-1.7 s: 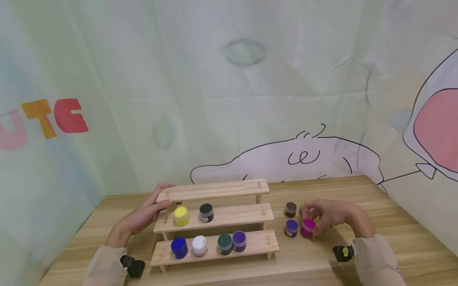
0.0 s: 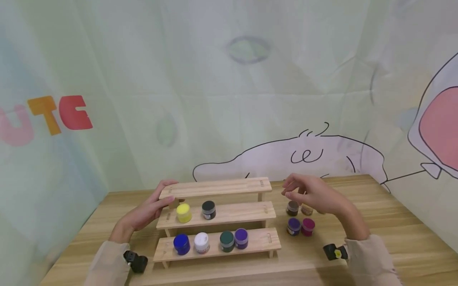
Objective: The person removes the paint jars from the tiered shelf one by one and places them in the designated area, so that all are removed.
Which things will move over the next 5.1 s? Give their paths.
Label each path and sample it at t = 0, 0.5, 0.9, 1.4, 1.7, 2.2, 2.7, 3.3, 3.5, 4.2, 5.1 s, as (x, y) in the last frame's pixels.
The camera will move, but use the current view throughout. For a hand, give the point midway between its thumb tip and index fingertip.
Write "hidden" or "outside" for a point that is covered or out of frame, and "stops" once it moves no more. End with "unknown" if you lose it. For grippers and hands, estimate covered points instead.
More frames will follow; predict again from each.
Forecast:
black paint jar: (208, 210) (208, 210) (208, 210) (208, 210) (208, 210) (208, 210) (208, 210) (208, 210) (205, 213) (220, 214) (258, 209)
right hand: (275, 192) (250, 193) (234, 202) (226, 210) (223, 212) (220, 212) (212, 209) (198, 209) (196, 210) (210, 211) (247, 208)

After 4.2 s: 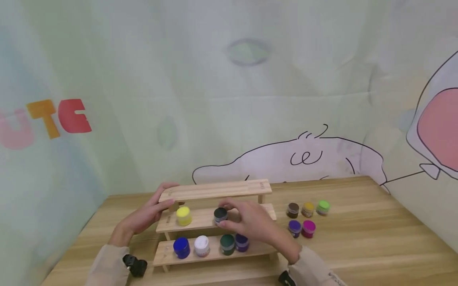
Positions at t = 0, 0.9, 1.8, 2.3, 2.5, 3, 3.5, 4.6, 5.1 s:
black paint jar: (220, 216) (258, 211) (286, 216) (304, 219) (311, 218) (321, 216) (322, 223) (320, 226) (320, 226)
right hand: (210, 214) (248, 210) (276, 217) (294, 219) (300, 217) (311, 217) (312, 222) (306, 218) (294, 197)

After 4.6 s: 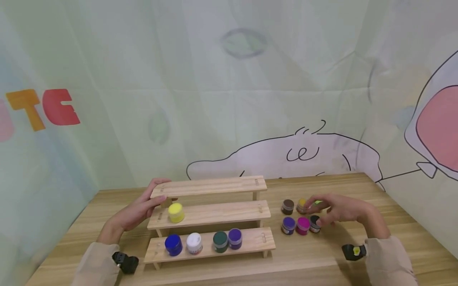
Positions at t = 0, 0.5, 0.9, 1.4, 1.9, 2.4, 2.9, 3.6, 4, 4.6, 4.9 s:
yellow paint jar: (176, 212) (176, 212) (176, 212) (176, 212) (176, 212) (176, 212) (176, 212) (176, 212) (176, 213) (186, 214) (195, 214)
right hand: (301, 215) (289, 195) (272, 193) (244, 198) (218, 207) (198, 209) (184, 210) (171, 210) (165, 211) (176, 212) (184, 212)

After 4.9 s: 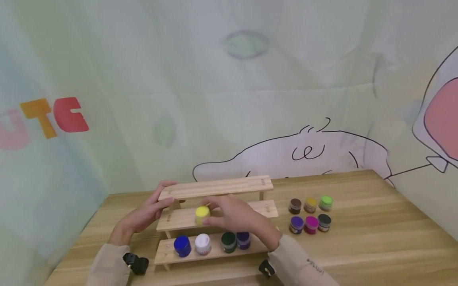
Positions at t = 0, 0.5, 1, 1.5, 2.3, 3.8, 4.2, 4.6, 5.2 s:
yellow paint jar: (203, 215) (221, 211) (240, 209) (258, 208) (283, 203) (334, 226) (340, 226) (341, 227) (339, 223)
right hand: (192, 213) (211, 209) (230, 206) (247, 205) (271, 200) (320, 224) (325, 223) stops

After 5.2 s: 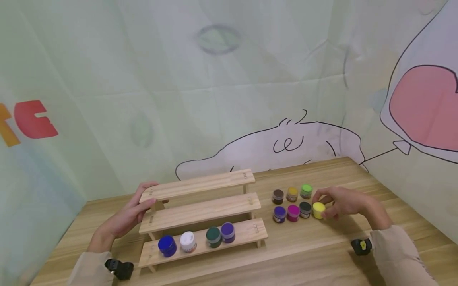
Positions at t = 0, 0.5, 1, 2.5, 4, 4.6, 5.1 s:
right hand: (307, 211) (307, 211) (302, 207) (254, 206) (212, 227) (214, 235) (222, 233)

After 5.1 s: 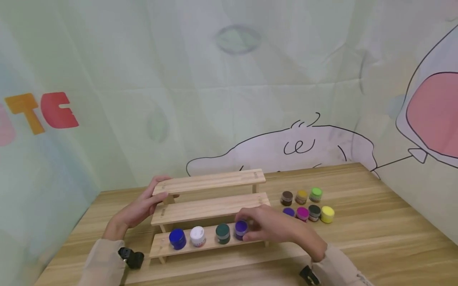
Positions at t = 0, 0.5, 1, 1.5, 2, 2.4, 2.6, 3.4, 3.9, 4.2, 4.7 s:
purple paint jar: (241, 230) (250, 231) (262, 230) (278, 228) (290, 228) (294, 232) (293, 233) (293, 238) (293, 238) (293, 238) hidden
right hand: (231, 230) (240, 231) (251, 229) (267, 226) (278, 228) (282, 233) (283, 233) (276, 229) (253, 228) (238, 230) (217, 235)

